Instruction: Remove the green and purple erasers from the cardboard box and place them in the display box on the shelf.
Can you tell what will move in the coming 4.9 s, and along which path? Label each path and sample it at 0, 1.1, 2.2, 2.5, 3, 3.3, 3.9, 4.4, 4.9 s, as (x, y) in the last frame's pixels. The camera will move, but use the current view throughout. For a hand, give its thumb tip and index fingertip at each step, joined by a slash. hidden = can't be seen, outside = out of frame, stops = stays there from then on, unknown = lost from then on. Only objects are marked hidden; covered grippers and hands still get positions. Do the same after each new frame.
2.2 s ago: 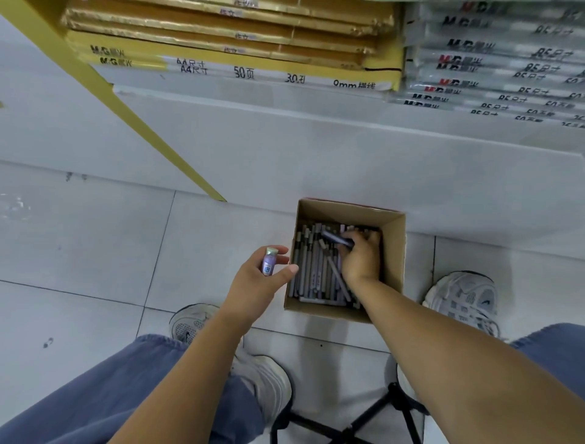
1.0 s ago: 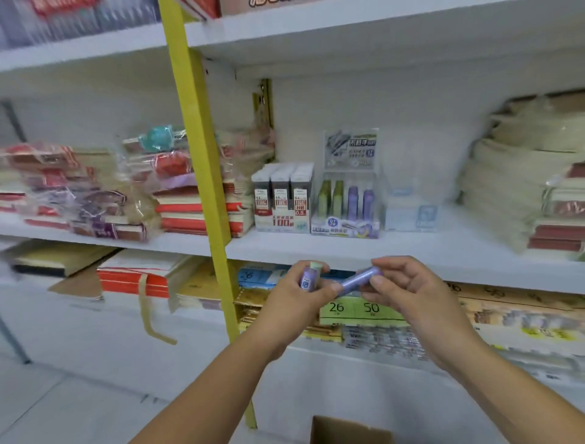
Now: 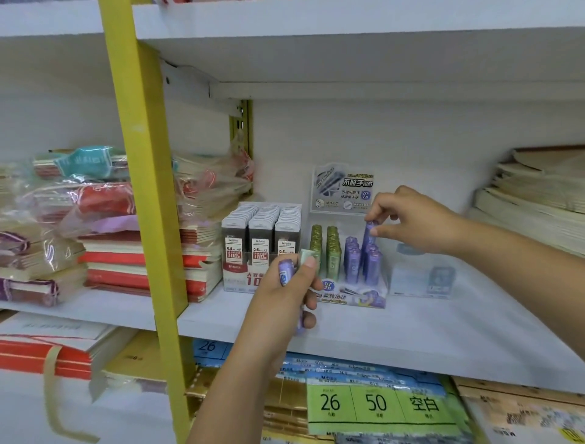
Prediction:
green eraser: (308, 259) (352, 271) (327, 199) (317, 221) (317, 228) stops
purple eraser: (287, 273) (290, 274) (286, 263) (288, 266) (288, 268) (300, 264) (342, 265) (351, 224) (349, 236)
left hand: (311, 256)/(313, 269) (325, 264)/(320, 247) (296, 265)/(306, 265) (300, 267)/(301, 276) (300, 270)/(303, 277) (313, 271)/(316, 273) (347, 290)/(337, 267) (343, 292)/(340, 265) (341, 293)/(343, 267)
right hand: (369, 232)/(366, 222) (360, 284)/(354, 265) (333, 188)/(333, 178) (317, 216)/(316, 208) (316, 219)/(319, 225) (307, 224)/(300, 221) (344, 245)/(342, 233) (353, 217)/(348, 206) (347, 229)/(346, 227)

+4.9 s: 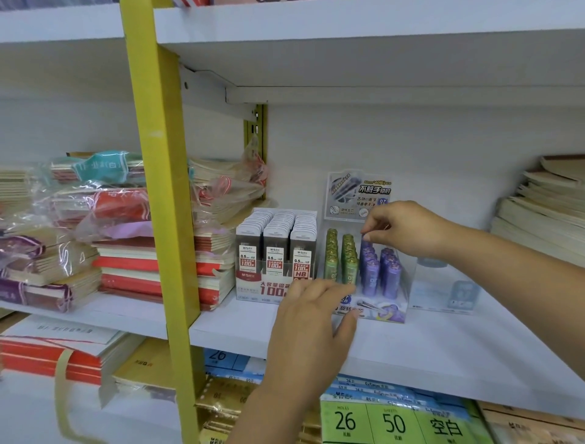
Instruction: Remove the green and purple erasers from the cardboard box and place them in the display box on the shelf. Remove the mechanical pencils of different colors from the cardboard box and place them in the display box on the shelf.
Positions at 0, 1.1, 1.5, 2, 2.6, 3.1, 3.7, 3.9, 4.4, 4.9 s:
bunch of mechanical pencils: hidden hidden hidden hidden outside outside outside outside (540, 436) (456, 275)
left hand: (360, 306)/(361, 278) outside outside outside outside outside outside outside outside (479, 289)/(481, 306)
right hand: (364, 237)/(363, 236) outside outside outside outside outside outside outside (523, 387)/(474, 385) (484, 255)/(470, 251)

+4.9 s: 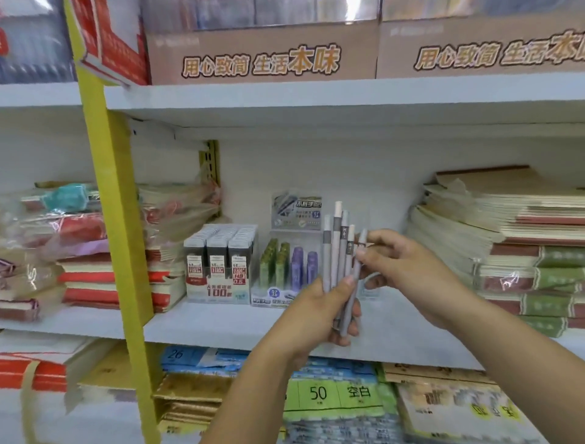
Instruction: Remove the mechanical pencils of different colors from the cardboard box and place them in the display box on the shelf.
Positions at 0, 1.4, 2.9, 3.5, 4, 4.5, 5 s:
bunch of mechanical pencils: (340, 265) (299, 251) (297, 253) (297, 254) (295, 253) (286, 256) (299, 250)
gray-green mechanical pencil: (359, 256) (326, 223) (330, 224) (330, 223) (331, 238) stops
clear plastic pencil display box: (358, 277) (358, 277) (358, 277) (358, 277) (358, 277) (359, 283) (359, 292)
left hand: (353, 274)/(359, 287) (311, 267)/(315, 278) (309, 268)/(313, 280) (309, 269)/(314, 281) (307, 269)/(312, 282) (300, 267)/(305, 280) (317, 265)/(324, 274)
right hand: (355, 250)/(348, 247) (333, 216)/(333, 205) (336, 215)/(336, 203) (334, 213)/(337, 201) (333, 215)/(332, 198) (355, 284)/(355, 261) (363, 258)/(365, 229)

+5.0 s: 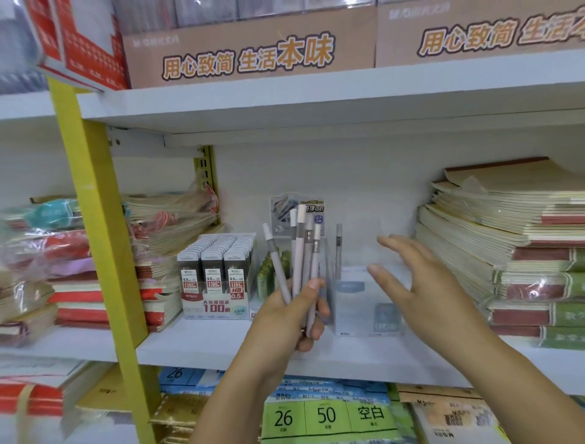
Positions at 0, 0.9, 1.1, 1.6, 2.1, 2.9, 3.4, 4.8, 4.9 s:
bunch of mechanical pencils: (298, 262) (288, 257) (289, 261) (291, 264) (290, 264) (289, 264) (291, 264) (288, 267) (288, 268)
gray-green mechanical pencil: (338, 251) (338, 251) (338, 251) (338, 251) (338, 251) (338, 251) (339, 234) hidden hidden
left hand: (318, 278)/(327, 287) (305, 274)/(313, 289) (305, 277)/(313, 288) (305, 280)/(314, 293) (303, 280)/(314, 289) (303, 280)/(314, 285) (303, 281)/(314, 286) (300, 278)/(321, 281) (303, 280)/(321, 281)
right hand: (368, 268)/(370, 236) (351, 229)/(351, 211) (348, 229)/(349, 212) (346, 227)/(347, 210) (345, 230)/(344, 220) (334, 236)/(334, 220) (339, 216)/(340, 206) (310, 241)/(302, 225) (311, 246)/(310, 231)

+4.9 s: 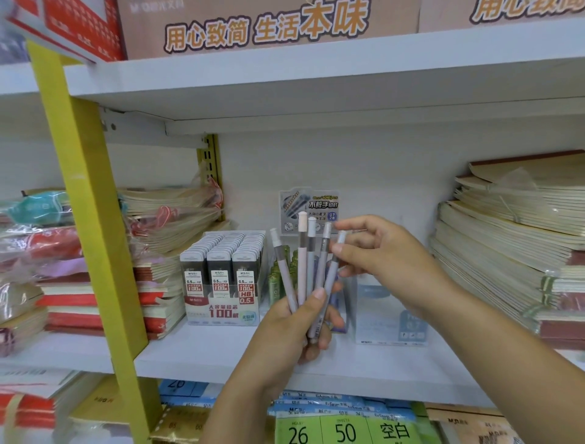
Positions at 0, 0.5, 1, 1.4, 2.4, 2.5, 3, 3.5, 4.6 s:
bunch of mechanical pencils: (306, 271) (303, 264) (305, 265) (307, 264) (304, 263) (305, 263) (344, 266) (313, 262) (305, 266)
gray-blue mechanical pencil: (331, 275) (367, 212) (387, 235) (375, 243) (372, 248) stops
gray-purple mechanical pencil: hidden hidden hidden hidden hidden hidden (370, 265) (410, 218) (358, 249)
left hand: (324, 285)/(343, 286) (320, 289)/(338, 289) (319, 286)/(337, 287) (321, 289)/(338, 287) (319, 285)/(337, 287) (321, 284)/(339, 285) (363, 292)/(380, 292) (332, 283)/(345, 291) (319, 280)/(334, 300)
right hand: (332, 246)/(330, 229) (383, 190)/(386, 178) (388, 210)/(384, 199) (374, 222)/(377, 208) (391, 326)/(390, 252) (388, 313)/(385, 270) (401, 250)/(398, 220) (419, 193)/(440, 170) (359, 230)/(357, 217)

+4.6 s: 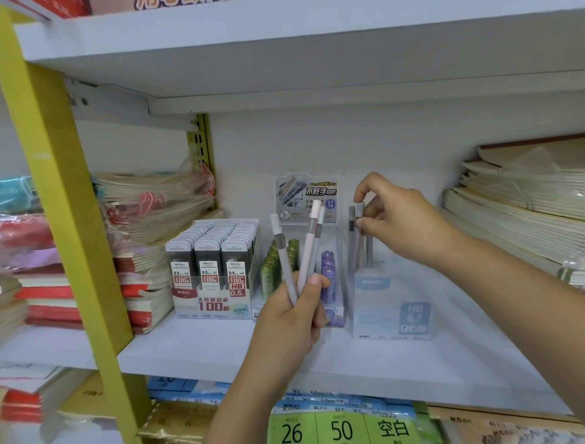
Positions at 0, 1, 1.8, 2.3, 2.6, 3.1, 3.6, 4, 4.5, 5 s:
bunch of mechanical pencils: (299, 256) (311, 246) (313, 246) hidden hidden hidden hidden hidden hidden hidden
light blue mechanical pencil: hidden (393, 197) (374, 237) (373, 246) stops
pink mechanical pencil: hidden (324, 234) (326, 234) (339, 235) (387, 199) (368, 233) (361, 237) (365, 240) stops
gray mechanical pencil: hidden (297, 245) (300, 248) (307, 246) (300, 248) (320, 247) (327, 246) (335, 244) (403, 201) (369, 233)
left hand: (314, 272)/(331, 293) (328, 260)/(347, 271) (328, 262)/(344, 277) (335, 264)/(356, 272) (326, 266)/(334, 274) (316, 263)/(324, 284) (317, 262)/(335, 280) (320, 261)/(343, 277) (387, 281)/(357, 238) (371, 306)/(367, 269)
right hand: (358, 218)/(356, 204) (411, 172)/(419, 157) (372, 218)/(375, 202) (344, 208)/(337, 193) (401, 165)/(398, 150) (369, 213)/(368, 198) (357, 207)/(361, 199) (377, 203)/(363, 193) (422, 173)/(423, 156) (369, 218)/(368, 210)

